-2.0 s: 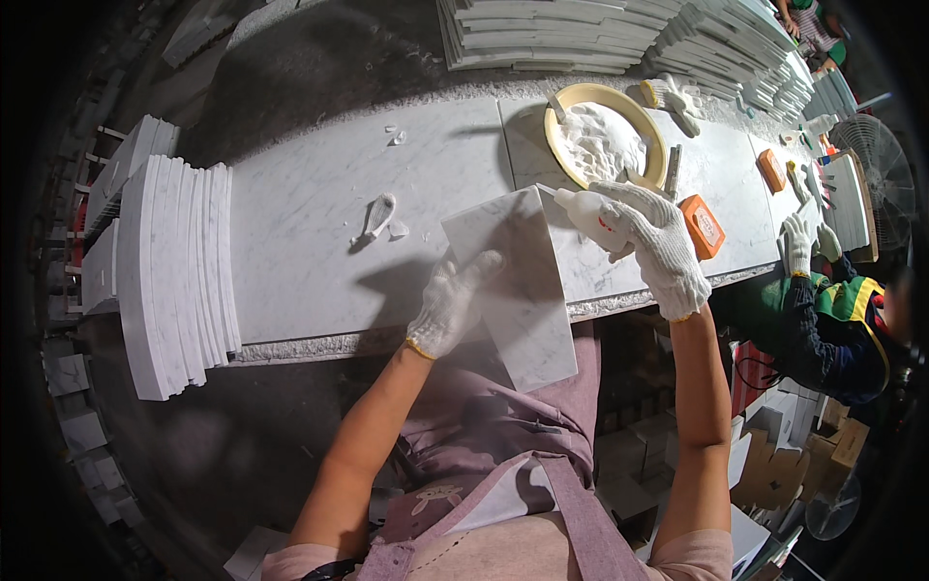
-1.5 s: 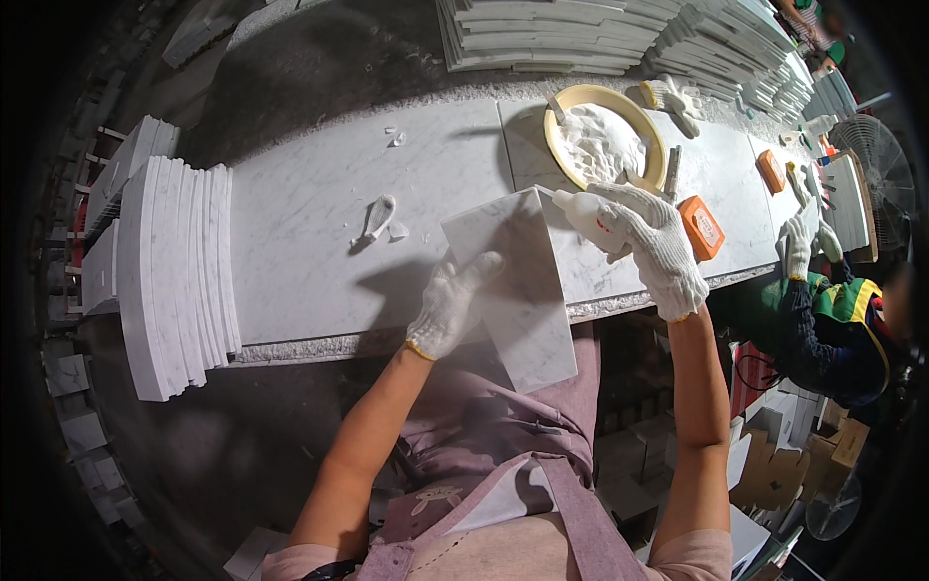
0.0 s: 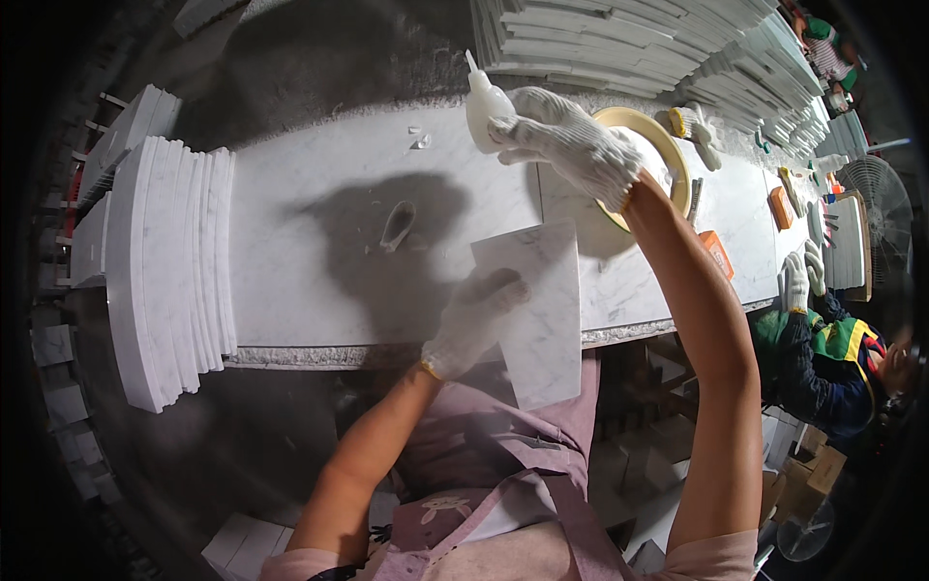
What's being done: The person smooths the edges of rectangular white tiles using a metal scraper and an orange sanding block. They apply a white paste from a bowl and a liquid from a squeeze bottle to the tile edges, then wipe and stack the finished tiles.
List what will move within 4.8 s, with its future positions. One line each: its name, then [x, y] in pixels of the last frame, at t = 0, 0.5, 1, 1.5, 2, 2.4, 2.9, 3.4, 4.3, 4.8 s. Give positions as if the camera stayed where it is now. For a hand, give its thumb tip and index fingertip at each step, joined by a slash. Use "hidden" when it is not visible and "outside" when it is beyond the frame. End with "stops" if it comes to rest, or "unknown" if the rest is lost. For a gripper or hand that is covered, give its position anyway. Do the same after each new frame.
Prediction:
white marble tile: [534, 312] [539, 309] [538, 310] [534, 312] [516, 306] [552, 303] [552, 298] [566, 304] [568, 273] [581, 224]
flat metal scraper: [669, 218] [669, 218] [669, 218] [669, 218] [669, 218] [669, 218] [669, 218] [670, 221] [655, 195] [663, 209]
left hand: [522, 290]/[517, 279] [533, 300]/[531, 283] [529, 292]/[530, 276] [515, 281]/[512, 266] [498, 268]/[482, 260] [579, 234]/[538, 197] [535, 263]/[541, 235] [548, 268]/[557, 240] [561, 234]/[561, 210] [530, 239]/[587, 186]
right hand: [493, 130]/[494, 118] [480, 137]/[489, 115] [481, 131]/[493, 74] [644, 318]/[661, 279] [547, 354]/[545, 359] [562, 330]/[536, 344] [564, 347]/[533, 337] [668, 229]/[681, 208] [672, 205]/[668, 195] [678, 214]/[673, 207]

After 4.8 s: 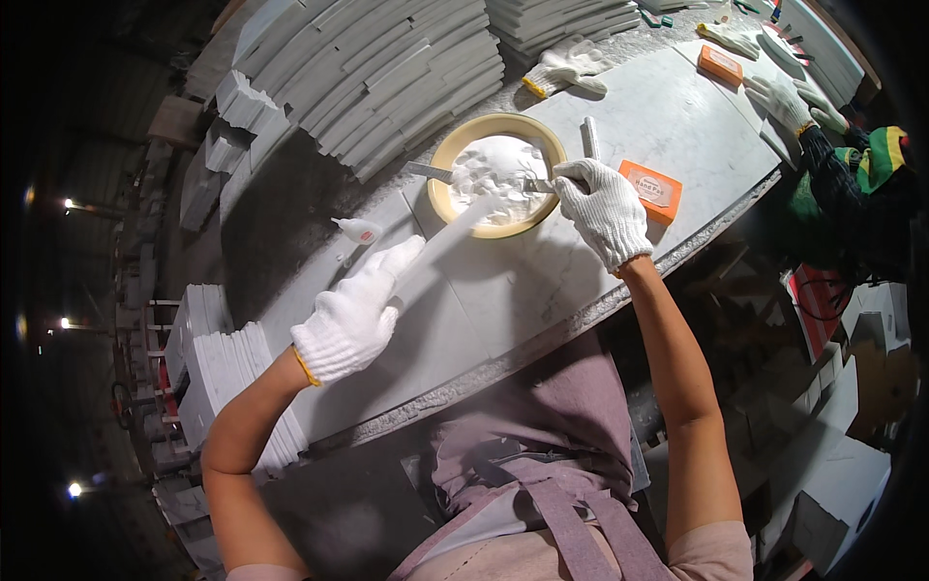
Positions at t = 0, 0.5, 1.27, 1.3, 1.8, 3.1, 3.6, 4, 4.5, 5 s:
white marble tile: [404, 279] [387, 271] [376, 253] [378, 252] [386, 254] [536, 314] [535, 324] stops
flat metal scraper: [544, 186] [506, 198] [507, 196] [511, 191] [578, 208] [662, 345] [652, 341] [664, 298] [638, 304] [626, 316]
left hand: [391, 306]/[413, 240] [387, 287]/[417, 249] [396, 257]/[412, 232] [395, 256]/[412, 232] [395, 280]/[404, 242] [532, 306]/[520, 284] [580, 402]/[596, 361] [582, 341]/[584, 278] [576, 359]/[583, 289] [578, 358]/[583, 290]
right hand: [561, 178]/[562, 173] [531, 192]/[525, 186] [535, 191]/[533, 179] [530, 193]/[531, 178] [617, 210]/[609, 198] [669, 359]/[660, 357] [673, 365]/[677, 353] [683, 320]/[682, 303] [667, 317]/[664, 299] [659, 325]/[652, 307]

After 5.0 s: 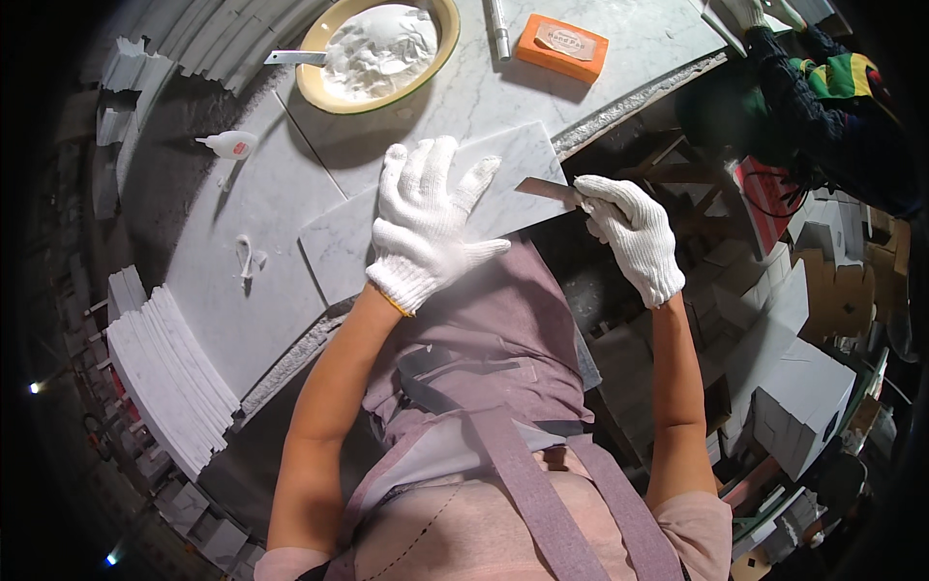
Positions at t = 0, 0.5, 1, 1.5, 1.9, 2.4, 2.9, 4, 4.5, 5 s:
white marble tile: [436, 211] [436, 211] [436, 211] [436, 211] [433, 214] [410, 213] [408, 221] stops
flat metal scraper: [549, 190] [551, 181] [558, 180] [547, 189] [597, 212] [597, 147] [581, 212] [562, 208] stops
left hand: [496, 245]/[491, 161] [496, 244]/[490, 162] [501, 245]/[491, 163] [502, 243]/[494, 167] [501, 242]/[496, 162] [472, 247]/[468, 166] [501, 242]/[504, 167] [496, 242]/[501, 170] stops
right hand: [591, 199]/[581, 179] [590, 205]/[581, 179] [585, 217]/[584, 189] [579, 218]/[578, 193] [614, 244]/[618, 221] [595, 183]/[597, 172] [581, 251]/[588, 220] [565, 261]/[564, 204] [558, 248]/[558, 209] [555, 249]/[560, 210]

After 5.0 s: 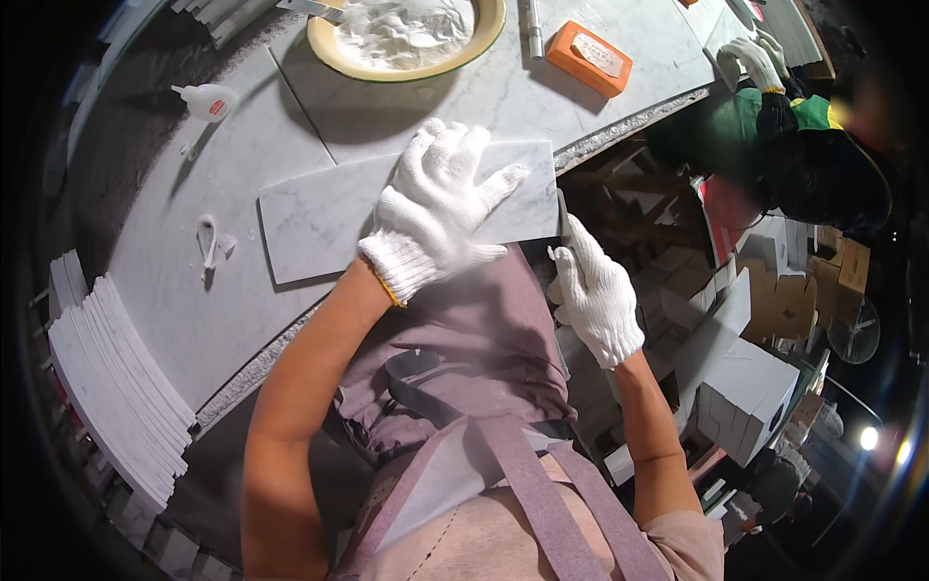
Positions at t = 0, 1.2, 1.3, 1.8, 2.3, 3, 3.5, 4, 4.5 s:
flat metal scraper: [563, 215] [551, 213] [554, 211] [565, 241] [560, 248] hidden hidden hidden hidden
flat metal scraper: [312, 9] [312, 9] [312, 9] [312, 9] [312, 9] [312, 9] [430, 13] [577, 57] [695, 129]
left hand: [494, 245]/[516, 173] [488, 242]/[512, 167] [486, 242]/[511, 168] [488, 242]/[508, 169] [477, 242]/[504, 166] [487, 216]/[521, 162] [452, 189]/[455, 157] [505, 223]/[501, 165] [462, 238]/[498, 170]
right hand: [560, 251]/[563, 213] [536, 250]/[542, 210] [549, 249]/[560, 209] [576, 246]/[568, 229] [565, 253]/[561, 236] [528, 75]/[532, 45] [290, 24]/outside [294, 7]/outside [716, 175]/[702, 139]

